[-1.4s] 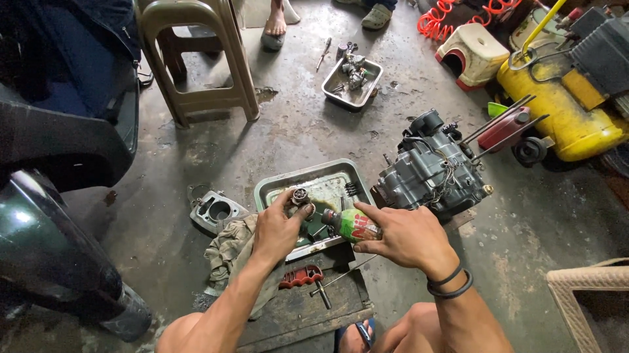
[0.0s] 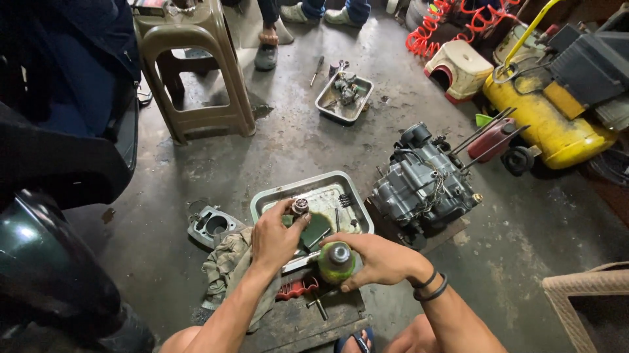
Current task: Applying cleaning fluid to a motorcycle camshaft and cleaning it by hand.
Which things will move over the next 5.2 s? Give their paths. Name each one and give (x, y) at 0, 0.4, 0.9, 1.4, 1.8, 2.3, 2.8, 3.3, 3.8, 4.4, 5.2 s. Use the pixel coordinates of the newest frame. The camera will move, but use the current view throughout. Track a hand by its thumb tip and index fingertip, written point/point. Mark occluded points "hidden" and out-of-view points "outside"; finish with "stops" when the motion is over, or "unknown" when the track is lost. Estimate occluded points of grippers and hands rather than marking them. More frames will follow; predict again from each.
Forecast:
right hand: (341, 292)/(319, 246) (350, 230)/(343, 204) (318, 228)/(307, 214) (325, 224)/(313, 213) (314, 230)/(306, 210) (323, 225)/(308, 204) (333, 225)/(311, 202) (333, 224)/(312, 202) (331, 218)/(311, 201) (329, 221)/(313, 204) (341, 220)/(320, 224)

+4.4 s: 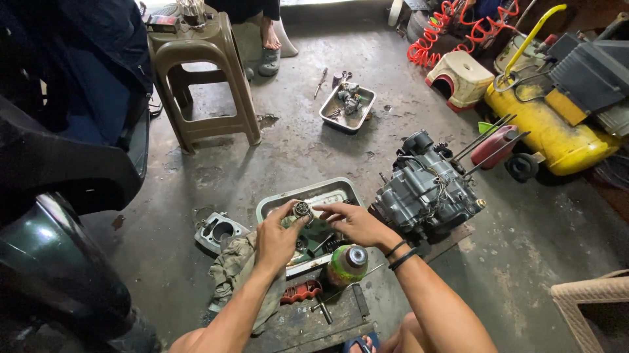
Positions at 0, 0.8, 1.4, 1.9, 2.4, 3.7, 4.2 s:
right hand: (332, 226)/(317, 209) (344, 225)/(323, 229) (332, 224)/(310, 208) (334, 225)/(315, 206) (335, 225)/(313, 212) (332, 225)/(316, 203) (327, 231)/(308, 211)

